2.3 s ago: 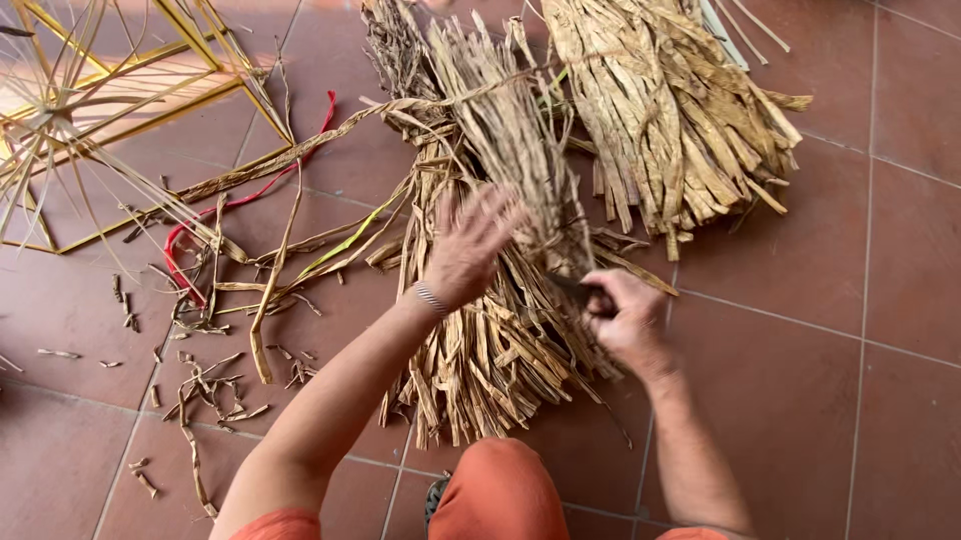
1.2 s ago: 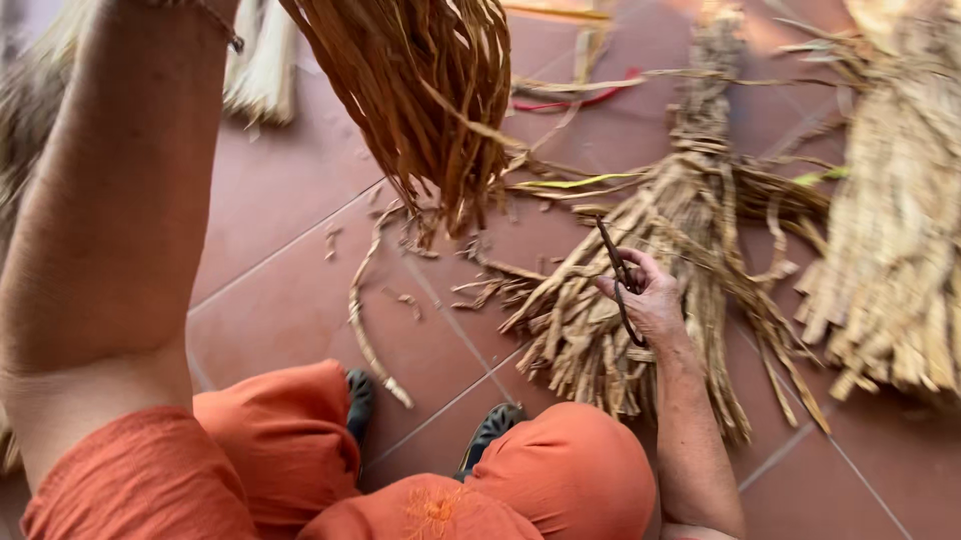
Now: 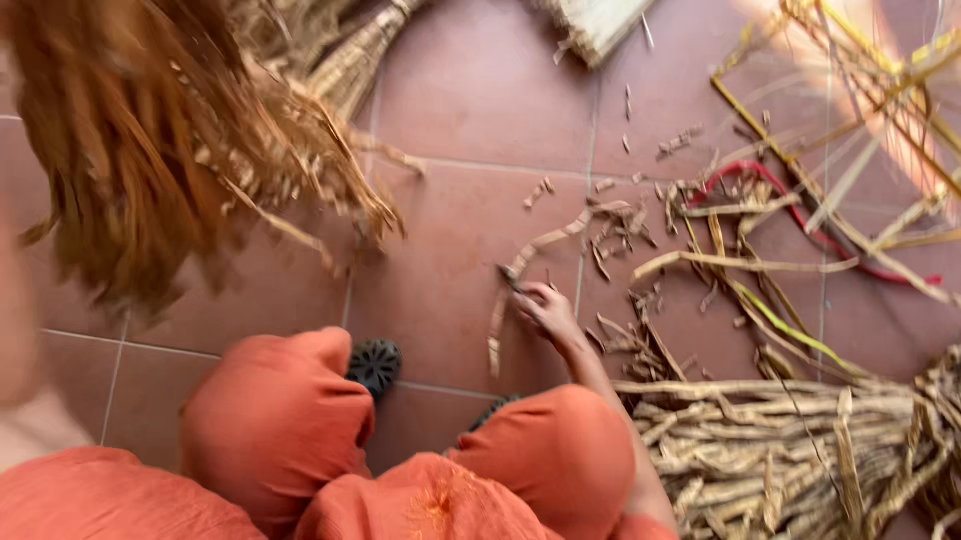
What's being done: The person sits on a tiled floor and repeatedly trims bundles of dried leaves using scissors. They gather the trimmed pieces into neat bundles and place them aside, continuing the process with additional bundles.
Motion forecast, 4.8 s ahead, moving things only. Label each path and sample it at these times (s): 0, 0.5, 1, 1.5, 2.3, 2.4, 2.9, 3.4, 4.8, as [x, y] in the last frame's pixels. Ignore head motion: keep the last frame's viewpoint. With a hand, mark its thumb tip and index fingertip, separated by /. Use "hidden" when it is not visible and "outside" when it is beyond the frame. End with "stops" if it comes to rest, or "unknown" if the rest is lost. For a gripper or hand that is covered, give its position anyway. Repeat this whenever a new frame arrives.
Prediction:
black metal scissors: [518, 285] [597, 274] [447, 165] [553, 244] [566, 296] [566, 294] [561, 284] [555, 294] [555, 294]
large tied bundle of brown dried leaves: [158, 143] [389, 167] [409, 173] [400, 218] [391, 203] [382, 203] [229, 116] [184, 98] [264, 116]
left hand: [252, 70]/[218, 5] [413, 133]/[416, 118] [423, 133]/[425, 137] [401, 197]/[400, 166] [437, 244]/[426, 171] [405, 215]/[410, 188] [226, 86]/[185, 23] [169, 104]/[151, 65] [249, 114]/[260, 92]
right hand: [512, 290]/[511, 283] [592, 275]/[600, 256] [452, 207]/[488, 153] [544, 278]/[578, 235] [569, 311]/[581, 287] [570, 310]/[582, 286] [570, 298]/[578, 274] [518, 278]/[536, 211] [436, 151]/[419, 104]

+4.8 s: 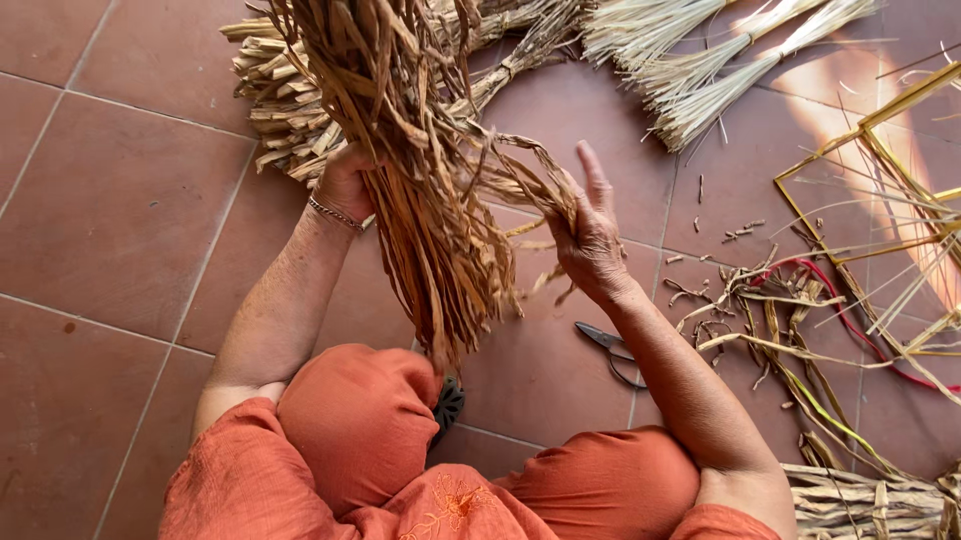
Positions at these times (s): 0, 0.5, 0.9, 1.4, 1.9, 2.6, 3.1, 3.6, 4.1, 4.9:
large tied bundle of brown dried leaves: [413, 158] [401, 129] [404, 146] [398, 172] [386, 191] [394, 206] [399, 186] [406, 160] stops
small bunch of dried leaf strips: [526, 180] [503, 218] [504, 230] [492, 265] [485, 261] [509, 280] [713, 239] [763, 227] [623, 240] [572, 212]
left hand: [386, 150]/[396, 130] [374, 112]/[392, 96] [371, 104]/[377, 104] [370, 103]/[332, 53] [322, 69]/[305, 98] [298, 105]/[295, 124] unknown
right hand: [552, 211]/[555, 171] [518, 235]/[528, 234] [509, 255]/[522, 247] [517, 286]/[517, 266] [519, 293]/[518, 280] [571, 335]/[592, 335] [698, 270]/[687, 262] [781, 188]/[771, 179] [747, 194]/[717, 183] [601, 272]/[590, 268]

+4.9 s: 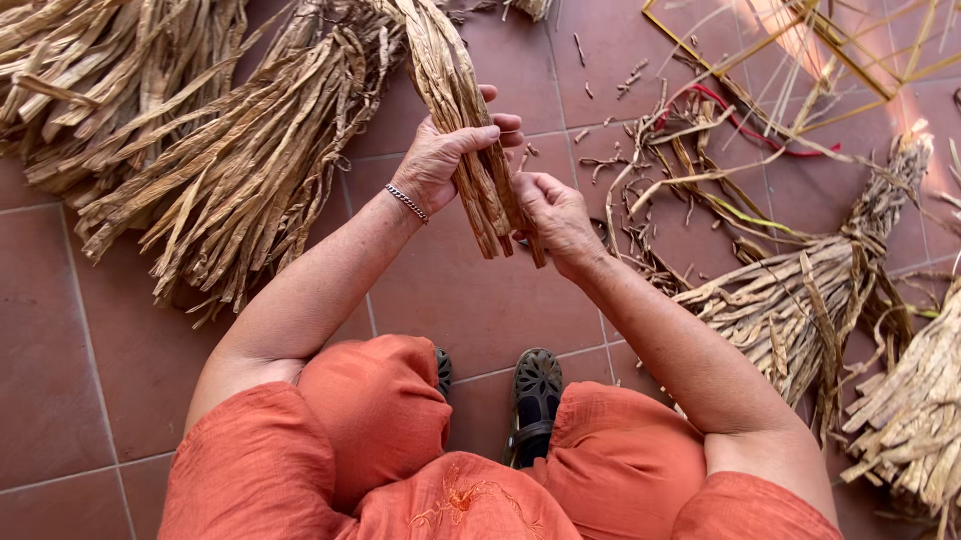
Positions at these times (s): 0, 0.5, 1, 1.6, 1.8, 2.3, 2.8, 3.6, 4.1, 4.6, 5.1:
small bunch of dried leaf strips: [468, 135] [424, 139] [437, 139] [468, 144] [476, 145] [451, 147] [453, 148] [456, 150] [449, 152] [460, 144] [463, 152]
left hand: [494, 130]/[494, 92] [443, 118]/[445, 126] [463, 150]/[458, 128] [502, 191]/[490, 129] [502, 188]/[497, 155] [463, 140]/[461, 130] [473, 154]/[464, 133] [445, 117]/[453, 117] [402, 83]/[423, 85] [457, 125]/[459, 119] [469, 149]/[474, 144]
right hand: [522, 184]/[509, 183] [465, 195]/[477, 187] [499, 144]/[479, 160] [502, 135]/[489, 129] [496, 142]/[493, 130] [478, 178]/[469, 162] [484, 167]/[476, 165] [467, 181]/[468, 183] [461, 211]/[462, 200] [465, 189]/[455, 180] [480, 174]/[460, 185]

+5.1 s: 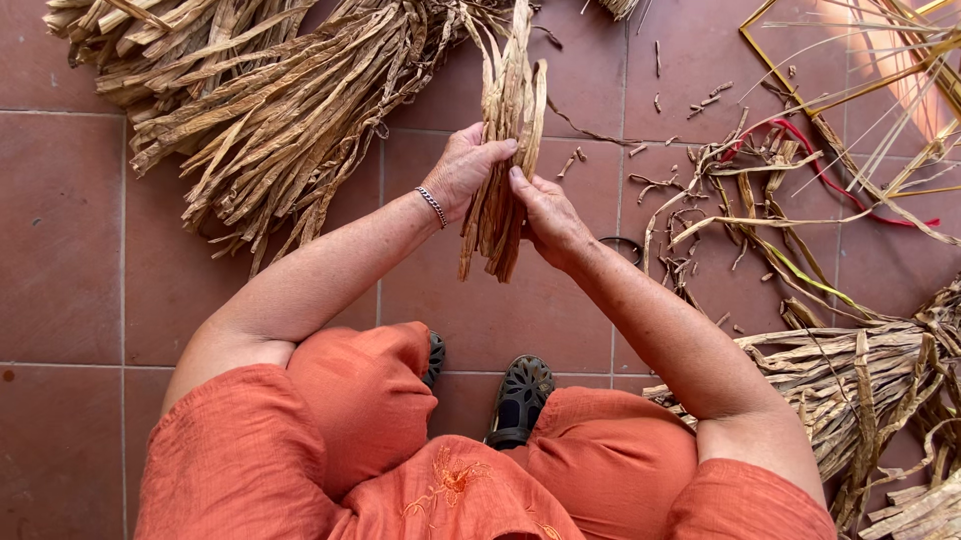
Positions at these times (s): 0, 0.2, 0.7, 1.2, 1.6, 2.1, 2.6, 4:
black metal scissors: [617, 247] [617, 247] [617, 247] [617, 247] [617, 247] [617, 247] [617, 247] [583, 252]
small bunch of dried leaf strips: [506, 143] [507, 139] [491, 106] [513, 61] [564, 108] [545, 183] [508, 208] [471, 178]
left hand: [513, 141]/[520, 136] [514, 138]/[521, 134] [503, 75]/[508, 79] [569, 99]/[564, 81] [578, 178]/[576, 181] [447, 287]/[431, 286] [378, 304]/[381, 252] [481, 173]/[481, 191]
right hand: [519, 169]/[497, 176] [518, 164]/[501, 169] [563, 146]/[506, 164] [614, 135]/[551, 124] [627, 116]/[548, 114] [597, 99]/[587, 108] [552, 131]/[539, 148] [578, 265]/[582, 236]

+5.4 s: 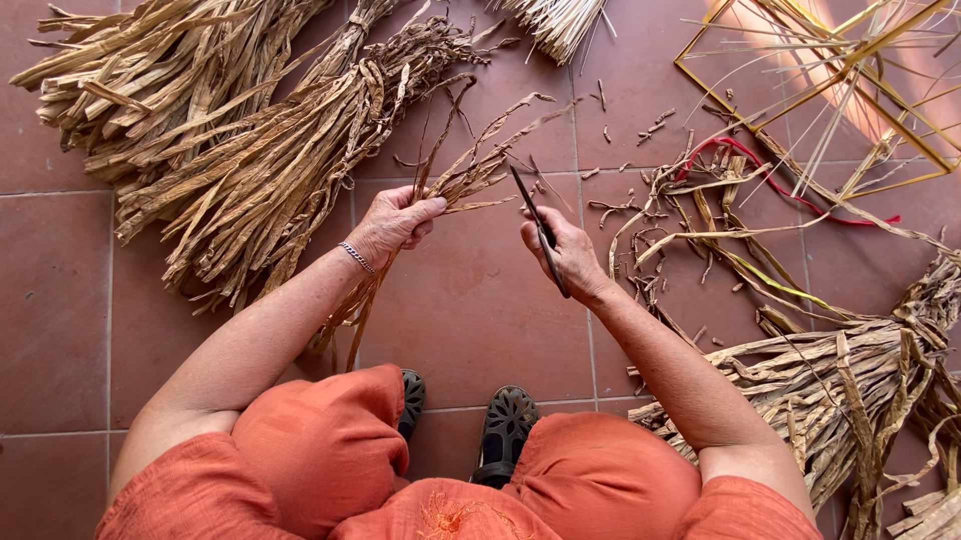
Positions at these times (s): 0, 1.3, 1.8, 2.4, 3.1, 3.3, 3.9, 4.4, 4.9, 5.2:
black metal scissors: [541, 229] [540, 211] [541, 223] [564, 208] [529, 239] [531, 241] [639, 251] [596, 239] [463, 302] [483, 293]
small bunch of dried leaf strips: [425, 198] [430, 216] [432, 222] [435, 232] [438, 246] [438, 248] [390, 249] [394, 248] [416, 256] [409, 243]
single pale dried leaf strip: [619, 240] hidden hidden hidden hidden hidden [613, 258] [639, 207] [462, 234] [459, 189]
left hand: [442, 203]/[438, 211] [454, 226]/[453, 225] [458, 232]/[459, 232] [459, 240]/[455, 246] [458, 257]/[459, 253] [456, 258]/[456, 254] [436, 240]/[427, 239] [433, 232]/[434, 240] [437, 197]/[453, 207] [439, 196]/[444, 202]
right hand: [525, 226]/[530, 215] [524, 231]/[544, 193] [524, 232]/[541, 208] [550, 202]/[550, 201] [511, 251]/[519, 217] [508, 250]/[528, 234] [612, 257]/[639, 239] [595, 236]/[603, 227] [478, 305]/[473, 294] [465, 302]/[475, 288]

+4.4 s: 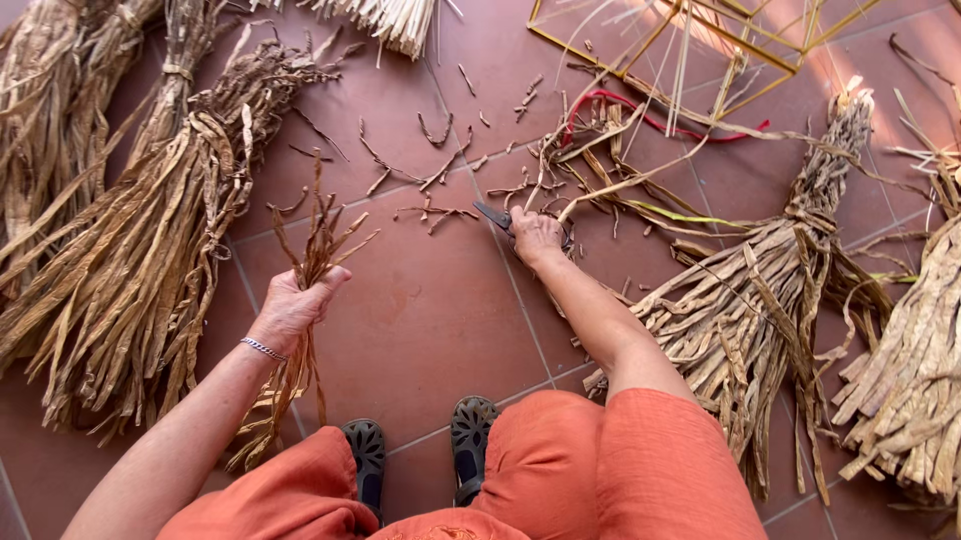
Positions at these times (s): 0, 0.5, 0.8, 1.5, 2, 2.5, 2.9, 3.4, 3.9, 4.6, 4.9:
black metal scissors: [508, 224] [392, 333] [411, 315] [438, 263] [556, 195] [444, 255] [393, 441] [424, 332] [459, 220] [573, 167] [602, 158]
small bunch of dried leaf strips: [303, 300] [330, 299] [315, 291] [318, 304] [307, 300] [319, 307] [342, 305] [299, 285] [304, 299] [293, 300] [292, 299]
single pale dried leaf strip: [538, 180] [368, 266] [350, 220] [362, 248] hidden hidden hidden hidden hidden hidden hidden
single pale dried leaf strip: [638, 179] [638, 179] [638, 179] [638, 179] [648, 175] [548, 175] [358, 278] [296, 217] [359, 242] hidden hidden
left hand: [339, 270]/[344, 277] [330, 234]/[353, 237] [330, 233]/[338, 237] [349, 257]/[353, 266] [334, 271]/[343, 278] [336, 258]/[357, 267] [352, 252]/[366, 250] [315, 220]/[329, 229] [345, 258]/[351, 266] [311, 270]/[316, 265] [312, 281]/[314, 276]
right hand: [507, 218]/[512, 208] [408, 329]/[399, 321] [395, 330]/[402, 312] [421, 255]/[434, 275] [545, 208]/[570, 196] [437, 258]/[442, 240] [420, 421]/[393, 420] [421, 352]/[414, 333] [446, 201]/[436, 225] [566, 185]/[581, 165] [587, 177]/[615, 148]

